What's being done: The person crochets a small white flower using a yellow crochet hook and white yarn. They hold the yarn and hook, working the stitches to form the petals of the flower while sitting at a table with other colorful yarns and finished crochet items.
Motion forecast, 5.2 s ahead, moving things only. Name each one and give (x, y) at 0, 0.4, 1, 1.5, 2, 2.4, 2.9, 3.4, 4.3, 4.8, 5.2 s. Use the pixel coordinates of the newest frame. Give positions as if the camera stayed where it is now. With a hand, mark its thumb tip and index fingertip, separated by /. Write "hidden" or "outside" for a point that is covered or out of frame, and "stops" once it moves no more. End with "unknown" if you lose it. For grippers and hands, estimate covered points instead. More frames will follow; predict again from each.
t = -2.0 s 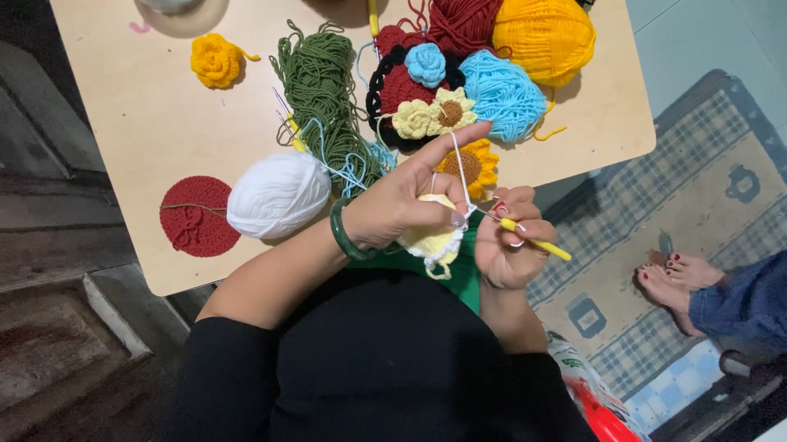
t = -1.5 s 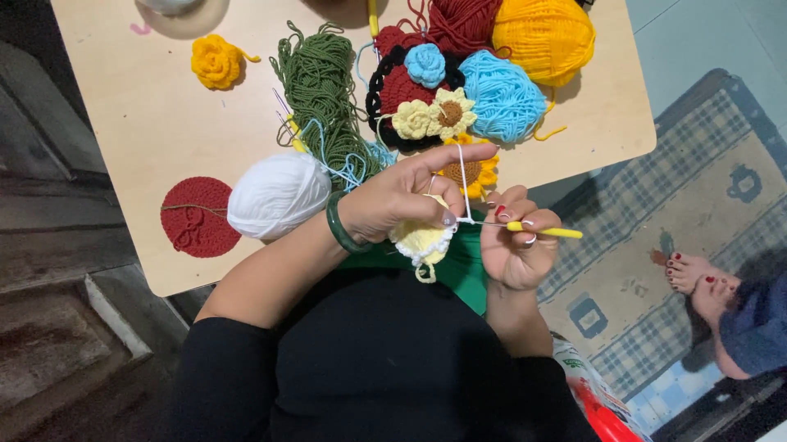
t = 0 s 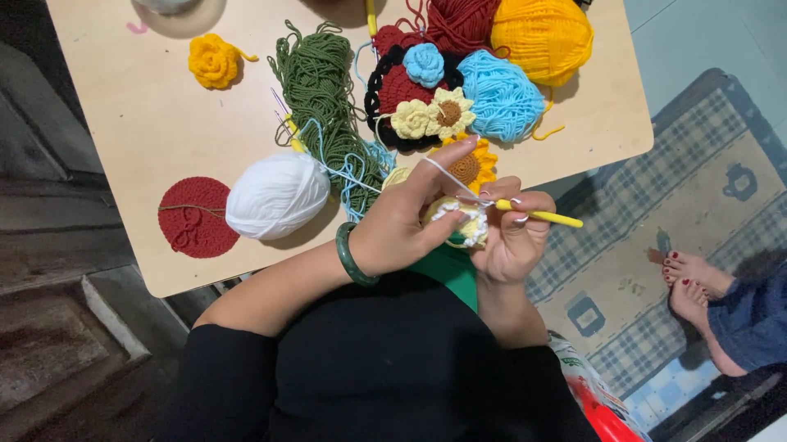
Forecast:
yellow crochet hook: (526, 212) (532, 219) (544, 242) (524, 266) (510, 269) (514, 271) (538, 250) (545, 231) (533, 243) (538, 230) (536, 213)
white and pale yellow crochet flower: (460, 222) (461, 221) (453, 217) (450, 209) (450, 215) (467, 223) (450, 228) (446, 225) (448, 217) (445, 225) (457, 238)
left hand: (459, 212)/(469, 135) (464, 212)/(484, 144) (450, 215)/(472, 159) (458, 209)/(479, 162) (459, 209)/(448, 118) (476, 227)/(455, 124) (454, 225)/(461, 130) (451, 216)/(469, 142) (473, 226)/(479, 120) (457, 228)/(474, 145) (427, 209)/(435, 194)
right hand: (521, 213)/(516, 208) (525, 220)/(516, 219) (522, 240)/(514, 237) (499, 255)/(496, 243) (484, 254)/(486, 244) (494, 259)/(501, 252) (519, 259)/(510, 242) (539, 239)/(524, 227) (520, 243)/(508, 232) (535, 241)/(510, 232) (543, 221)/(521, 226)

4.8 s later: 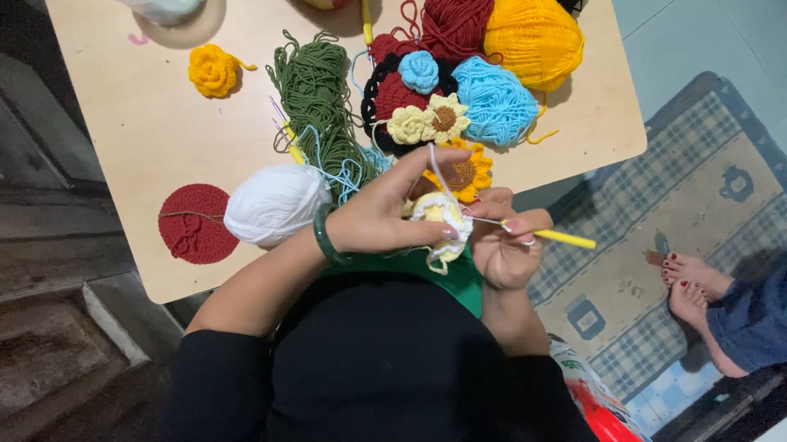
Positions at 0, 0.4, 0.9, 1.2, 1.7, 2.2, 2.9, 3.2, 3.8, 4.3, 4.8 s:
yellow crochet hook: (534, 232) (531, 215) (526, 208) (535, 234) (524, 271) (517, 269) (515, 232) (518, 238) (528, 237) (506, 250) (494, 258)
white and pale yellow crochet flower: (441, 228) (453, 240) (469, 246) (446, 235) (450, 239) (448, 240) (438, 243) (428, 245) (423, 246) (449, 230) (455, 230)
left hand: (453, 231)/(468, 149) (422, 212)/(430, 198) (431, 210)/(440, 225) (461, 226)/(488, 201) (476, 230)/(483, 184) (469, 227)/(481, 180) (460, 230)/(488, 169) (453, 230)/(489, 173) (442, 236)/(488, 200) (468, 218)/(484, 163) (481, 230)/(488, 173)
right hand: (532, 243)/(506, 234) (539, 224)/(517, 229) (539, 212)/(522, 217) (537, 241)/(513, 238) (511, 278)/(496, 257) (504, 269)/(495, 256) (516, 233)/(504, 230) (517, 238)/(501, 236) (524, 241)/(501, 239) (485, 243)/(480, 232) (482, 255)/(479, 248)

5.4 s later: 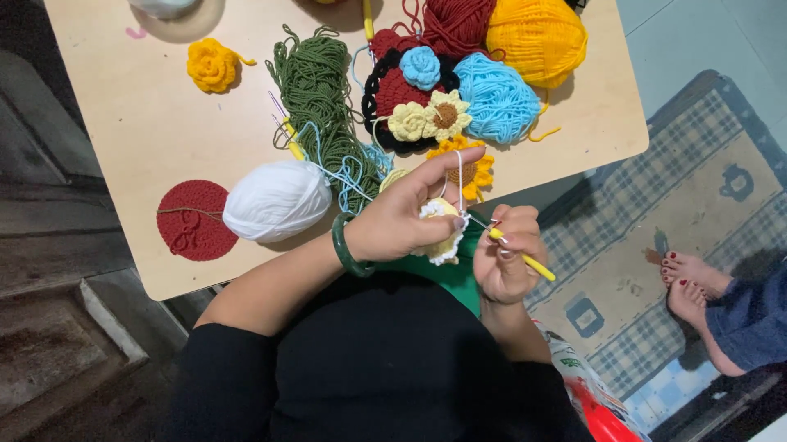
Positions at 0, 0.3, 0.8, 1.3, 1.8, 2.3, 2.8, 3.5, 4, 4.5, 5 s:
yellow crochet hook: (512, 247) (512, 247) (520, 239) (502, 251) (502, 243) (504, 233) (518, 233) (506, 238) (510, 236) (505, 234) (513, 218)
white and pale yellow crochet flower: (440, 231) (434, 236) (425, 239) (453, 240) (458, 228) (422, 227) (419, 232) (432, 239) (408, 235) (434, 232) (449, 228)
left hand: (460, 223)/(479, 151) (456, 224)/(483, 152) (450, 224)/(486, 165) (475, 227)/(500, 159) (481, 216)/(497, 149) (446, 205)/(477, 141) (445, 213)/(482, 158) (460, 219)/(492, 159) (434, 218)/(479, 157) (456, 212)/(487, 150) (454, 209)/(469, 140)
right hand: (504, 249)/(499, 245) (505, 251)/(497, 248) (514, 242)/(504, 239) (486, 244)/(484, 250) (489, 233)/(488, 237) (498, 238)/(492, 235) (516, 237)/(508, 234) (495, 240)/(491, 234) (506, 243)/(497, 240) (487, 233)/(489, 216) (509, 220)/(500, 213)

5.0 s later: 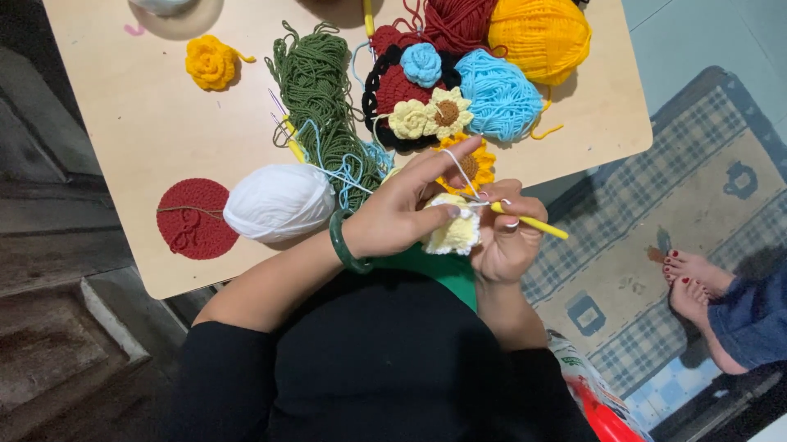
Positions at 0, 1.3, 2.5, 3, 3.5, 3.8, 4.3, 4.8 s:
yellow crochet hook: (516, 216) (532, 241) (503, 261) (509, 259) (526, 255) (533, 248) (532, 249) (521, 252)
left hand: (457, 207)/(472, 137) (446, 208)/(475, 132) (463, 214)/(454, 114) (468, 236)/(467, 133) (452, 210)/(466, 127) (444, 205)/(467, 135) (463, 221)/(481, 149) (472, 221)/(485, 141)
right hand: (512, 219)/(503, 211) (507, 238)/(497, 229) (479, 250)/(482, 234) (495, 260)/(496, 246) (506, 262)/(492, 240) (519, 259)/(502, 235) (510, 256)/(490, 235) (504, 251)/(491, 235)

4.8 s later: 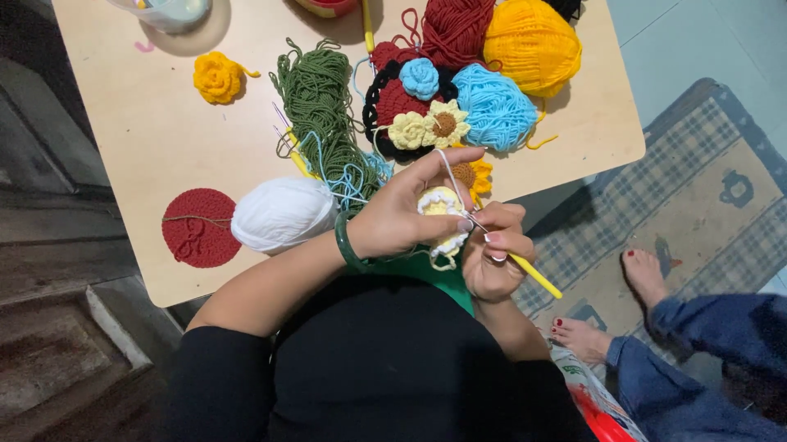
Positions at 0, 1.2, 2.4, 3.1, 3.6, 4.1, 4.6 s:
yellow crochet hook: (516, 258) (505, 240) (505, 258) (506, 264) (511, 249) (518, 234) (505, 257)
white and pale yellow crochet flower: (444, 223) (432, 225) (409, 238) (404, 240) (404, 239) (408, 239) (449, 229)
left hand: (468, 227)/(479, 150) (450, 215)/(464, 128) (429, 224)/(478, 158) (427, 226)/(481, 183) (429, 225)/(477, 195) (433, 228)/(482, 195) (467, 228)/(486, 156)
right hand: (499, 256)/(487, 242) (490, 232)/(486, 226) (479, 255)/(465, 247) (475, 258)/(461, 255) (482, 251)/(464, 241) (497, 233)/(480, 232) (477, 242)/(477, 233)

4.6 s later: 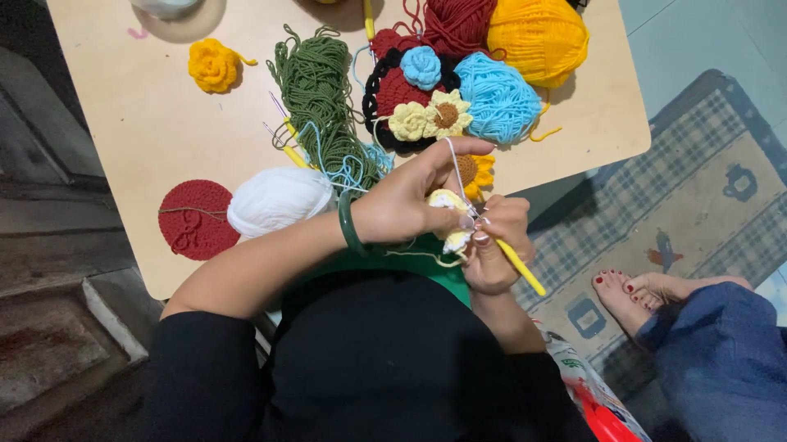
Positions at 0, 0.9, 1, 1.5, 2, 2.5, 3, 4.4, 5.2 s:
yellow crochet hook: (508, 252) (500, 225) (501, 225) (504, 234) (507, 238) (481, 248) (502, 242) (493, 244) (510, 237)
white and pale yellow crochet flower: (451, 222) (444, 215) (439, 214) (426, 217) (416, 223) (444, 217) (435, 225) (439, 222) (414, 219)
left hand: (469, 222)/(490, 148) (464, 203)/(466, 130) (460, 203)/(468, 127) (446, 207)/(472, 131) (438, 212)/(475, 157) (454, 206)/(479, 146) (456, 214)/(487, 147) (450, 197)/(488, 131) (437, 193)/(474, 139)
right hand: (479, 235)/(479, 227) (494, 222)/(489, 221) (493, 223)/(488, 220) (497, 236)/(491, 232) (501, 243)/(492, 243) (467, 227)/(466, 219) (493, 245)/(487, 240) (475, 228)/(472, 233) (504, 243)/(494, 239)

